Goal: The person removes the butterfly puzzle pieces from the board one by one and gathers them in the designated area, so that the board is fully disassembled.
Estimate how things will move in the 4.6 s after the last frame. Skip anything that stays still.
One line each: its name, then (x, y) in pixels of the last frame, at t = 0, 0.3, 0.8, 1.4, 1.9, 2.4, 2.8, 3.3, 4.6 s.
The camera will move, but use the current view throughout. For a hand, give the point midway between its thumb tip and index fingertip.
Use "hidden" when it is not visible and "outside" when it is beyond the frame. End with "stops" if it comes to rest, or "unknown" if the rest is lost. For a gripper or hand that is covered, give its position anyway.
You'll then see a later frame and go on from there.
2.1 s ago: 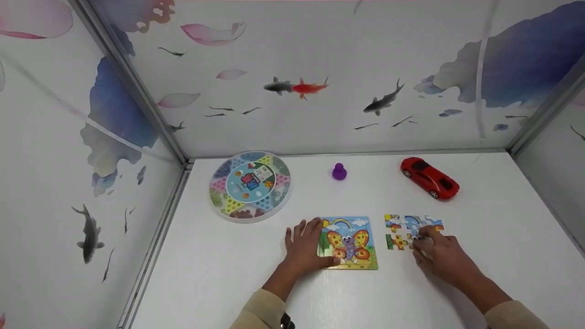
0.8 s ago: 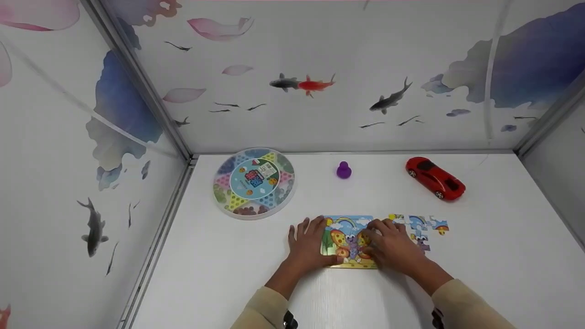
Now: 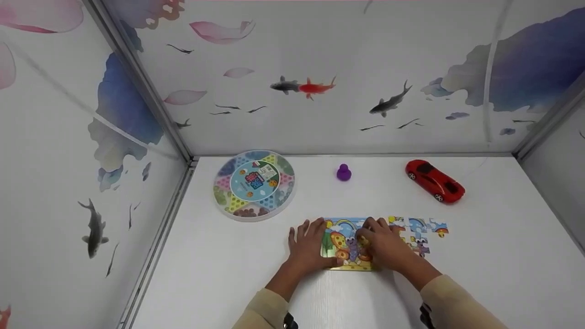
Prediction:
puzzle piece with yellow wing: (364, 241) (364, 241) (364, 241) (368, 240) (388, 239) (416, 244) (439, 246) (441, 246) hidden
right hand: (364, 243) (363, 243) (362, 245) (368, 241) (391, 242) (418, 245) (435, 249) (439, 249) (412, 242)

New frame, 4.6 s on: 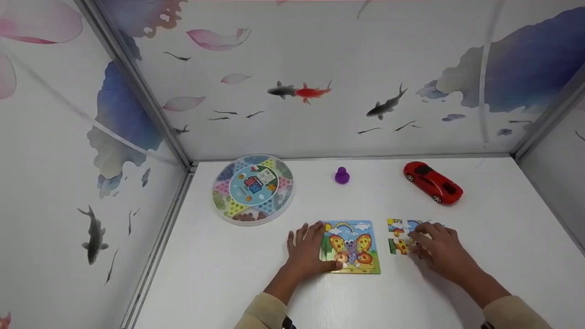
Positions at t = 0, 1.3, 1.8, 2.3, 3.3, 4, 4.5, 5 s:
green corner puzzle piece with orange wing: (335, 258) (335, 258) (330, 260) (329, 259) (329, 258) (332, 259) (360, 259) (388, 264)
right hand: (410, 244) (334, 258) (332, 264) (332, 261) (329, 263) (333, 263) (359, 262) (386, 271)

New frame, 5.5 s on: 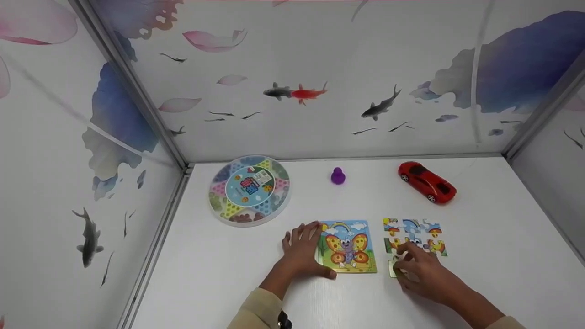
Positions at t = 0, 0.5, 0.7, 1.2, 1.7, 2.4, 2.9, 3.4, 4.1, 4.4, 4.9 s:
right hand: (396, 276) (396, 276) (396, 276) (387, 272) (350, 257) (345, 259) (344, 258) (345, 258) (342, 261) (343, 262) (347, 263)

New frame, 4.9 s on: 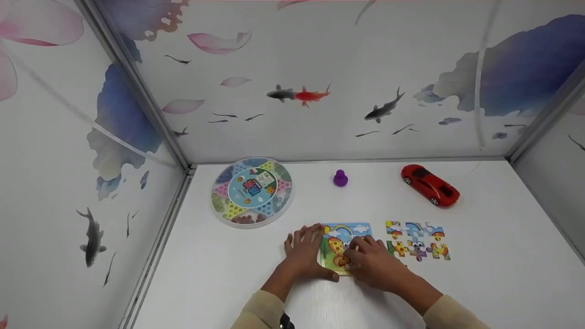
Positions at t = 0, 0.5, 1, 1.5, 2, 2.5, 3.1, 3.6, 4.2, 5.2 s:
puzzle piece with purple butterfly tail: (348, 263) (369, 264) (397, 269) (420, 272) (420, 272) (421, 272) (423, 271) stops
right hand: (349, 265) (370, 266) (398, 273) (418, 280) (420, 281) (420, 282) (400, 270) (363, 257) (359, 260) (359, 263)

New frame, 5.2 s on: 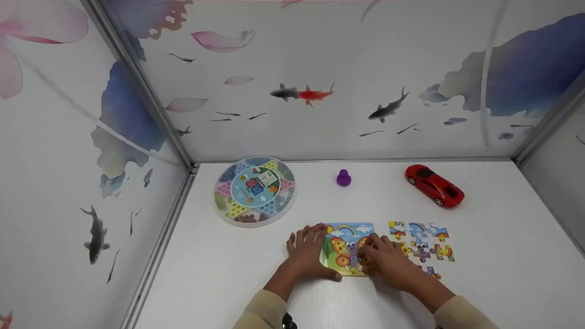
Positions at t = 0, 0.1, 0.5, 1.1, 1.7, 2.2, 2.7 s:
green corner puzzle piece with orange wing: (367, 265) (368, 265) (366, 264) (365, 261) (379, 264) (414, 269) (444, 272)
right hand: (362, 263) (363, 264) (363, 263) (364, 264) (377, 266) (411, 272) (437, 277)

